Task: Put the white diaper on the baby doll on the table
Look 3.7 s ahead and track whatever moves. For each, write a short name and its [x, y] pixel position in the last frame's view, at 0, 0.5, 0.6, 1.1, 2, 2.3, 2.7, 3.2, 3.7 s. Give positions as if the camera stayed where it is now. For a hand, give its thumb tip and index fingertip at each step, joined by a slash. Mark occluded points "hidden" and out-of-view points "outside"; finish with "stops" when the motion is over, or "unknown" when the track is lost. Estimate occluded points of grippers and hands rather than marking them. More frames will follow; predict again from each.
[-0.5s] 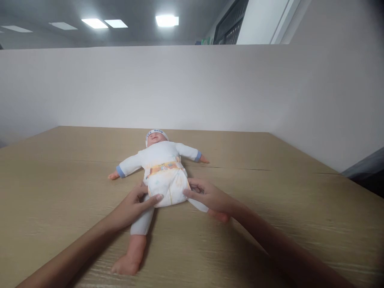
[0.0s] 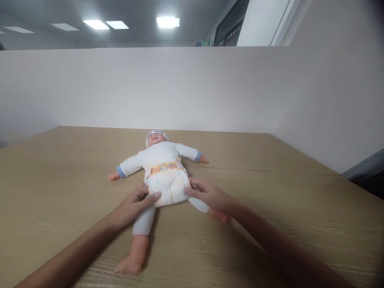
left hand: [161, 192]/[164, 198] [158, 188]/[157, 202] [158, 188]/[154, 202] [156, 187]/[153, 192] [148, 185]/[152, 169] [145, 183]/[153, 169] [140, 181]/[151, 170] [132, 171]/[133, 161] [136, 168]/[129, 166]
right hand: [183, 190]/[175, 185] [183, 189]/[175, 185] [183, 187]/[177, 185] [185, 182]/[185, 182] [190, 183]/[182, 167] [187, 186]/[179, 170] [184, 193]/[176, 175] [200, 173]/[200, 159] [194, 174]/[195, 169]

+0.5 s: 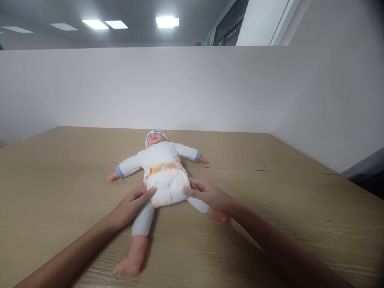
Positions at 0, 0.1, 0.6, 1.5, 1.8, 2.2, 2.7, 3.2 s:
left hand: [157, 188]/[156, 202] [157, 189]/[153, 202] [155, 187]/[153, 192] [147, 186]/[152, 169] [144, 184]/[152, 170] [139, 181]/[150, 170] [132, 172]/[132, 161] [135, 168]/[128, 167]
right hand: [182, 189]/[174, 185] [183, 187]/[176, 185] [185, 183]/[185, 182] [189, 183]/[182, 167] [187, 186]/[178, 170] [183, 193]/[175, 175] [200, 173]/[199, 159] [194, 174]/[194, 169]

